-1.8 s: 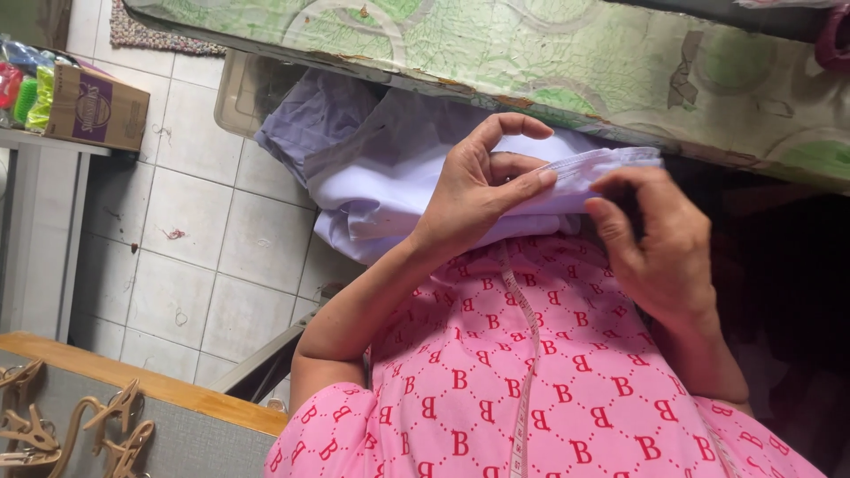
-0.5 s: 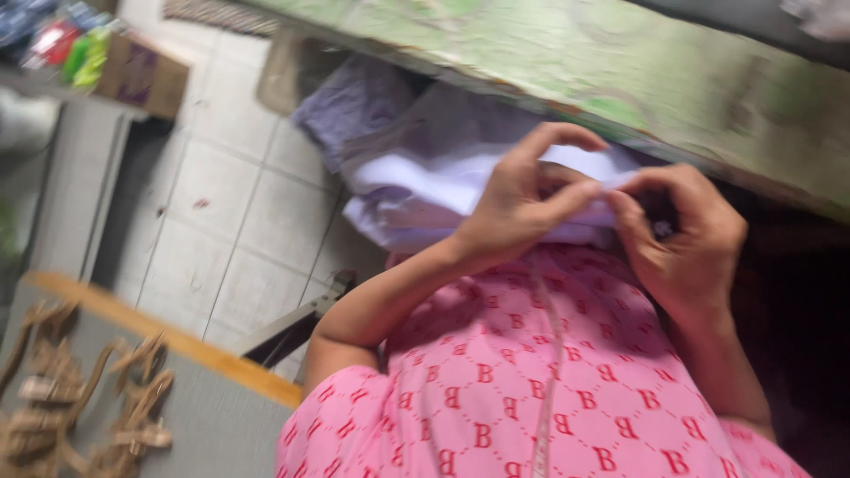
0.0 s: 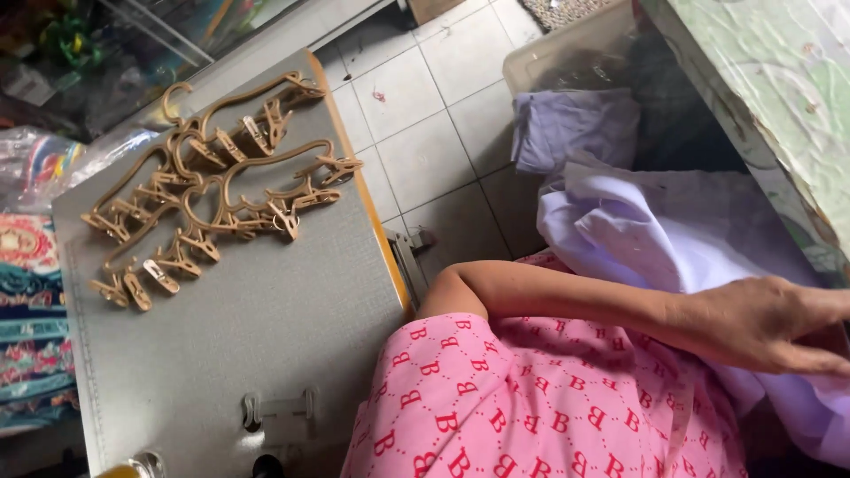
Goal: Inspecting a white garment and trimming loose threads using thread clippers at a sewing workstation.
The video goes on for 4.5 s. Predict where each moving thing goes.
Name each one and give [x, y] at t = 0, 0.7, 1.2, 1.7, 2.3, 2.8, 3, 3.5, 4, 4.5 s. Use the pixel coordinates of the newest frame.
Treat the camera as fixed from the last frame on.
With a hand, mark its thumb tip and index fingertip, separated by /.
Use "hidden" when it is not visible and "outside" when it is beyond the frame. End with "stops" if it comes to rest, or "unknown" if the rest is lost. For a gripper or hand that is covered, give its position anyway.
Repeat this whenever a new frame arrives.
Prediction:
white lavender-tinted garment: [677, 246] [697, 272] [727, 260] [738, 269] [748, 272] [741, 268] [760, 272] [752, 271] [775, 277] [782, 277]
dark thread clippers: outside outside [835, 425] [835, 430] outside outside outside [829, 426] outside outside
left hand: [840, 373]/[843, 344] [816, 375]/[843, 351] [802, 360]/[829, 331] [815, 368]/[839, 341] [832, 372]/[848, 341] [836, 373]/outside [846, 374]/outside outside outside outside

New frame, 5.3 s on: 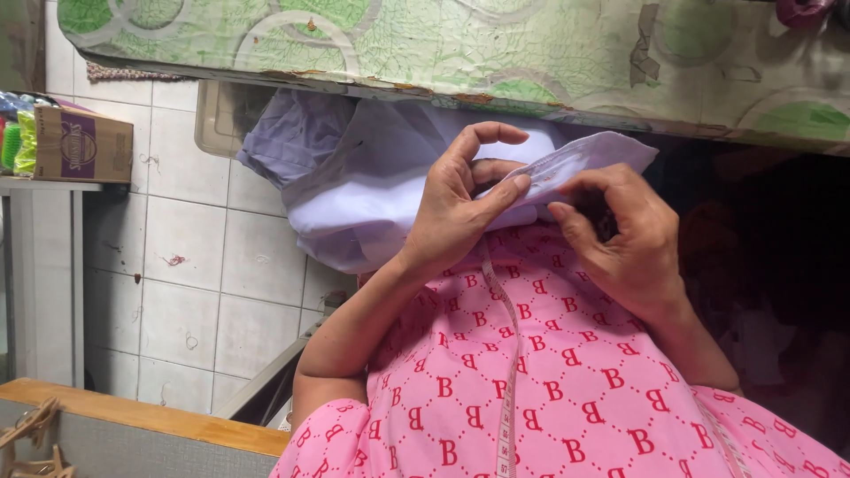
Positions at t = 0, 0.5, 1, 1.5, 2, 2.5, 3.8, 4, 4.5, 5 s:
white lavender-tinted garment: [412, 183] [408, 182] [400, 184] [398, 184] [404, 184] [401, 188] [376, 204] [380, 203] [391, 190] [407, 186]
dark thread clippers: [600, 215] [619, 180] [583, 214] [649, 206] [582, 202] [585, 187] [671, 211] [603, 175] [665, 139] [655, 155]
left hand: [528, 180]/[520, 143] [526, 184]/[516, 143] [531, 185]/[516, 146] [524, 171]/[516, 137] [537, 175]/[523, 136] [541, 182]/[527, 130] [517, 172]/[511, 134] [521, 178]/[517, 141] [510, 184]/[518, 151] [541, 176]/[541, 167]
right hand: [561, 201]/[567, 189] [584, 161]/[586, 163] [553, 193]/[567, 194] [611, 192]/[628, 179] [560, 195]/[560, 184] [557, 190]/[556, 194] [610, 192]/[627, 182] [554, 176]/[550, 140] [611, 139]/[619, 136] [602, 146]/[617, 145]

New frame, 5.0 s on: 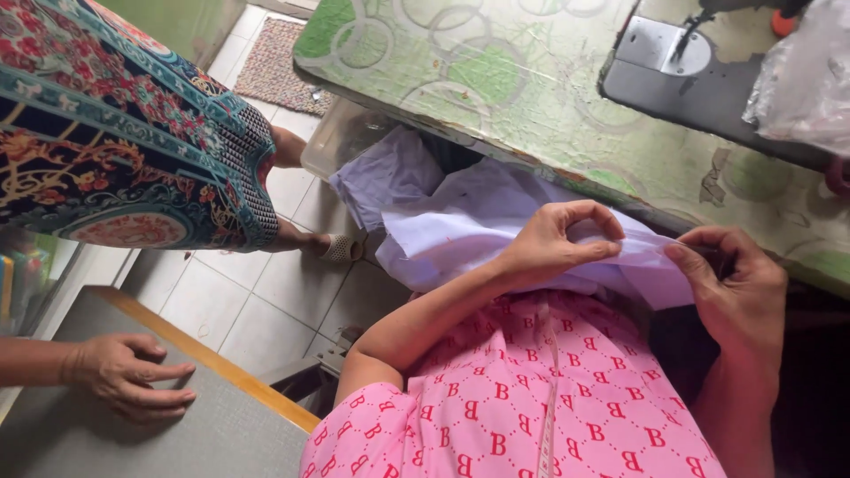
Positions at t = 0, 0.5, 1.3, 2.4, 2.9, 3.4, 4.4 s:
white lavender-tinted garment: [498, 228] [513, 225] [517, 229] [513, 227] [516, 227] [516, 223] [498, 213]
dark thread clippers: [717, 262] [717, 303] [653, 270] [722, 282] [647, 291] [689, 291] [764, 277]
left hand: [620, 247]/[621, 240] [615, 239]/[619, 227] [614, 251]/[614, 228] [613, 253]/[608, 238] [618, 258]/[616, 244] [605, 241]/[609, 226] [593, 223]/[595, 209]
right hand: [671, 244]/[684, 246] [701, 271]/[702, 263] [636, 256]/[637, 251] [686, 251]/[695, 262] [637, 276]/[645, 274] [642, 262]/[656, 262] [682, 264]/[694, 270]

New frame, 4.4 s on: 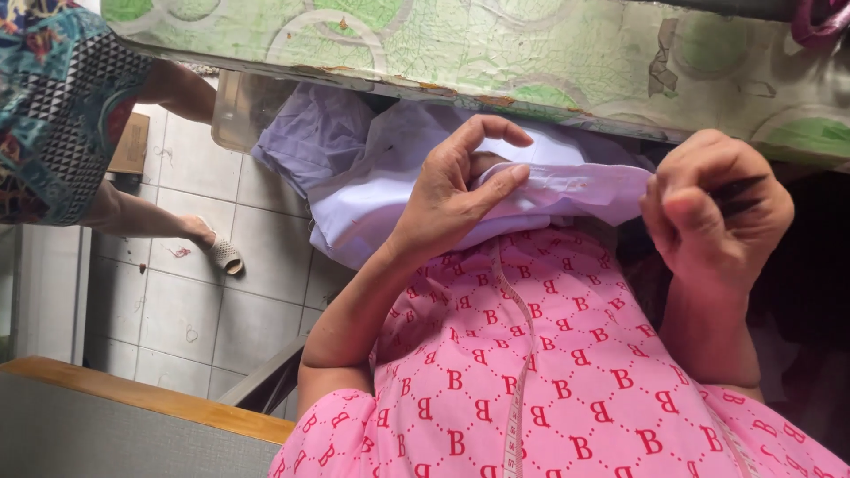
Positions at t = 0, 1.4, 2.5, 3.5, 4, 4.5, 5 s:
white lavender-tinted garment: [414, 183] [491, 181] [485, 175] [462, 176] stops
dark thread clippers: [730, 197] [689, 163] [649, 212] [637, 219] [654, 229] [568, 195] [620, 229]
left hand: [526, 169]/[526, 149] [448, 158]/[454, 148] [452, 219]/[470, 175] [529, 196]/[534, 193] [515, 192]/[519, 200] [520, 200]/[530, 188] [521, 197]/[507, 220]
right hand: [635, 199]/[650, 199] [635, 154]/[648, 150] [626, 195]/[622, 201] [584, 190]/[595, 176] [616, 228]/[616, 235] [522, 178]/[530, 173] [557, 238]/[586, 197]

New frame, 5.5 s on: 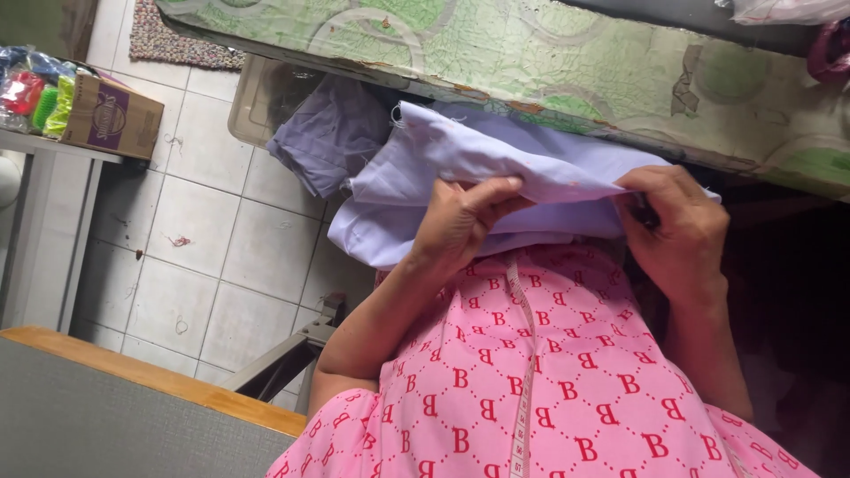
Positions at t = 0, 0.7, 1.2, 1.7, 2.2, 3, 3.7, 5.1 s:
white lavender-tinted garment: [511, 170] [487, 178] [484, 181] [490, 180] [499, 182] [498, 191] [480, 201] [472, 196]
dark thread clippers: [644, 212] [577, 196] [574, 193] [603, 215] [637, 199] [612, 219] [543, 184] [542, 183]
left hand: [519, 184]/[515, 176] [512, 184]/[505, 164] [518, 195]/[519, 183] [510, 188]/[513, 180] [484, 153]/[485, 142] [489, 169]/[499, 186] [492, 183]/[497, 196] [465, 179]/[472, 165]
right hand: [616, 191]/[620, 187] [540, 163]/[544, 166] [528, 172]/[537, 169] [548, 209]/[571, 175] [589, 164]/[590, 150] [545, 203]/[563, 192] [487, 169]/[493, 162] [481, 167]/[486, 162]

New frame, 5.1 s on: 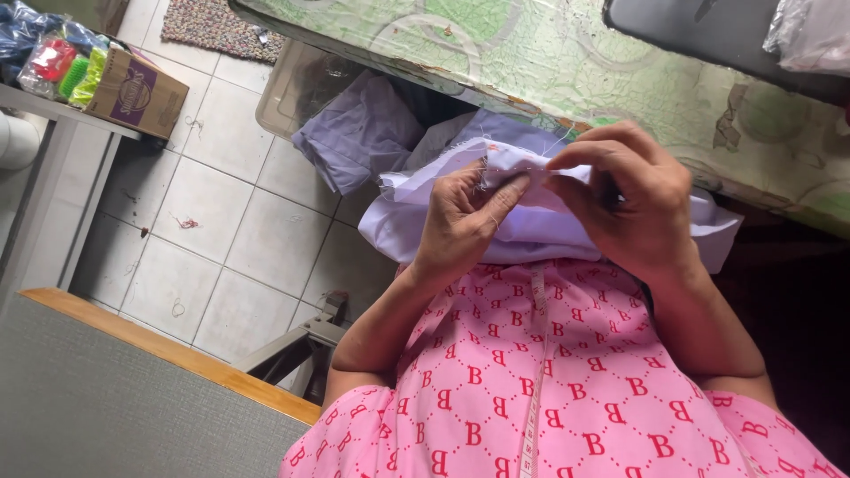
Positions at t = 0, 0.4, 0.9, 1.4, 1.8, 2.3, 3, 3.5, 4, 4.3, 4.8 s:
white lavender-tinted garment: [531, 199] [536, 196] [534, 192] [537, 193] [543, 196] [554, 200] [549, 197] [555, 190] [570, 192] [567, 193] [566, 181]
dark thread clippers: [608, 193] [662, 215] [646, 216] [646, 184] [595, 191] [605, 180] [574, 171] [791, 144] [715, 148] [686, 149] [485, 175]
left hand: [525, 182]/[532, 170] [526, 182]/[529, 186] [523, 183]/[528, 199] [514, 186]/[529, 172] [520, 184]/[537, 175] [524, 196]/[537, 170] [522, 199]/[531, 186] [509, 196]/[500, 210] [512, 209]/[530, 146] [477, 147]/[487, 145] [460, 163]/[463, 156]
right hand: [547, 171]/[555, 166] [589, 215]/[597, 209] [572, 224]/[583, 197] [588, 168]/[601, 166] [561, 174]/[567, 167] [550, 178]/[567, 157] [530, 169]/[543, 153] [770, 100]/[774, 128] [619, 234]/[628, 228] [639, 174]/[671, 130] [473, 191]/[483, 168]

